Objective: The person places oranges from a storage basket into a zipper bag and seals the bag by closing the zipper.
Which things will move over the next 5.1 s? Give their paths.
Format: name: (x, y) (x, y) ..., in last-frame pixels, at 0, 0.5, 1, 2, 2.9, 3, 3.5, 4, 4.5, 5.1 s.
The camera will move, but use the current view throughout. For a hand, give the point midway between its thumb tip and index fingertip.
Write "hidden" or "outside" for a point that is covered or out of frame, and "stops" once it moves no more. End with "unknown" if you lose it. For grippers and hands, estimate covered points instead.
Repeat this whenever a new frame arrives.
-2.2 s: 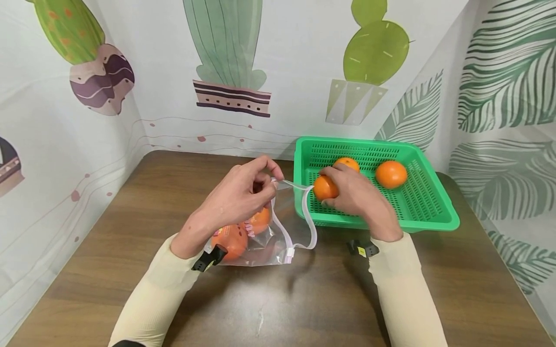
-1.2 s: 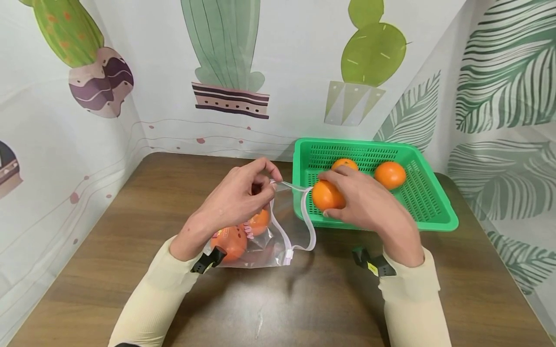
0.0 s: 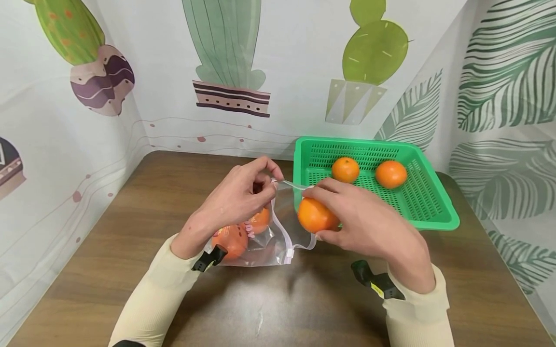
orange: (317, 214) (303, 221) (295, 224) (290, 229) (278, 233) (276, 235) (271, 239) (270, 238) (266, 237) (262, 236)
right hand: (312, 218) (301, 226) (292, 231) (288, 235) (279, 240) (278, 241) (280, 239) (275, 241) (279, 235) (286, 229)

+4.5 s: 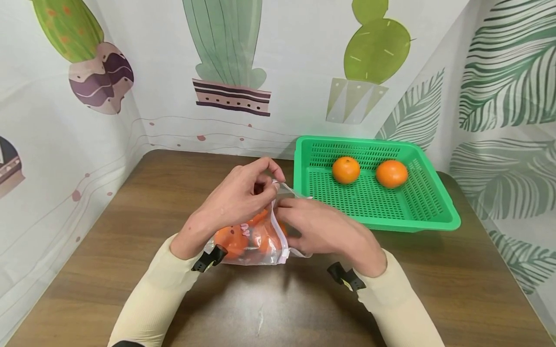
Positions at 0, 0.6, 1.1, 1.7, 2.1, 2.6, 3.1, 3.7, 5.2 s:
right hand: (279, 235) (287, 229) (296, 221) (300, 217) (303, 213) (310, 205) (322, 186) (334, 174) (340, 178)

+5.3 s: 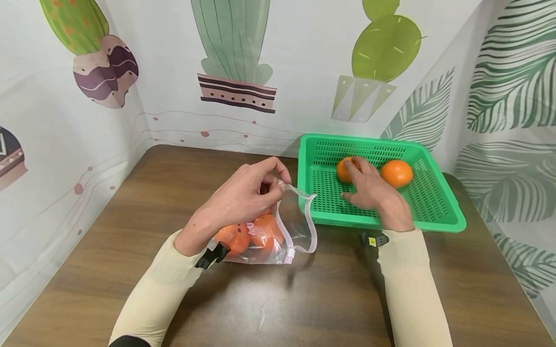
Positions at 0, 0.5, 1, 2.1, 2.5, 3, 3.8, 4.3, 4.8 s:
orange: (349, 171) (355, 180) (352, 190) (351, 187) (352, 183) (348, 190) (332, 210) (319, 221) (308, 223)
right hand: (346, 176) (349, 180) (347, 191) (344, 187) (344, 184) (338, 191) (320, 212) (307, 227) (297, 229)

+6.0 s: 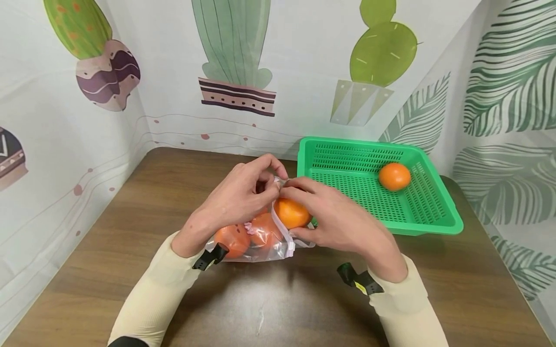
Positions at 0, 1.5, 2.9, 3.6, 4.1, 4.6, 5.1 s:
orange: (293, 212) (282, 212) hidden (276, 205) stops
left hand: (281, 185) (278, 186) (277, 183) (274, 177) (273, 176) (274, 178) (275, 180)
right hand: (285, 215) (279, 217) (276, 211) (274, 212) (280, 212) (297, 196) (320, 179)

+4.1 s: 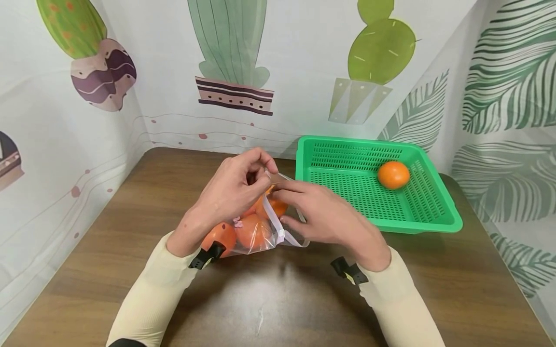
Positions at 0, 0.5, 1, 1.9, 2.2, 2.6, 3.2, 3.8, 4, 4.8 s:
orange: (394, 174) (394, 174) (394, 174) (394, 174) (394, 174) (394, 174) (391, 174) (389, 175) (390, 177) (389, 185)
left hand: (271, 175) (272, 177) (274, 179) (276, 182) (277, 183) (278, 184) stops
right hand: (279, 211) (296, 195) (318, 178) (364, 159) (372, 158) (382, 160) (387, 168) (389, 174) (391, 175) (394, 182)

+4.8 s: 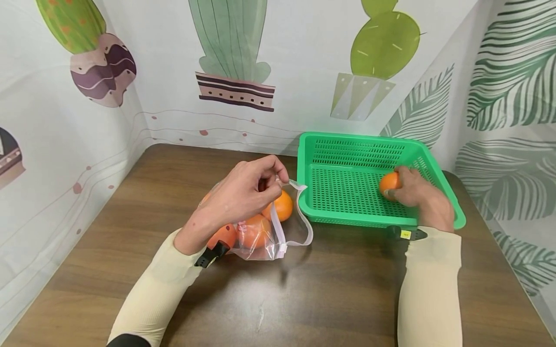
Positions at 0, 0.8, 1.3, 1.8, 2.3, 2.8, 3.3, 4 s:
orange: (392, 183) (392, 187) (391, 190) (391, 193) (389, 192) (388, 189) (384, 183) (376, 180)
right hand: (397, 180) (393, 185) (392, 186) (390, 191) (389, 190) (385, 187) (381, 182) (372, 180)

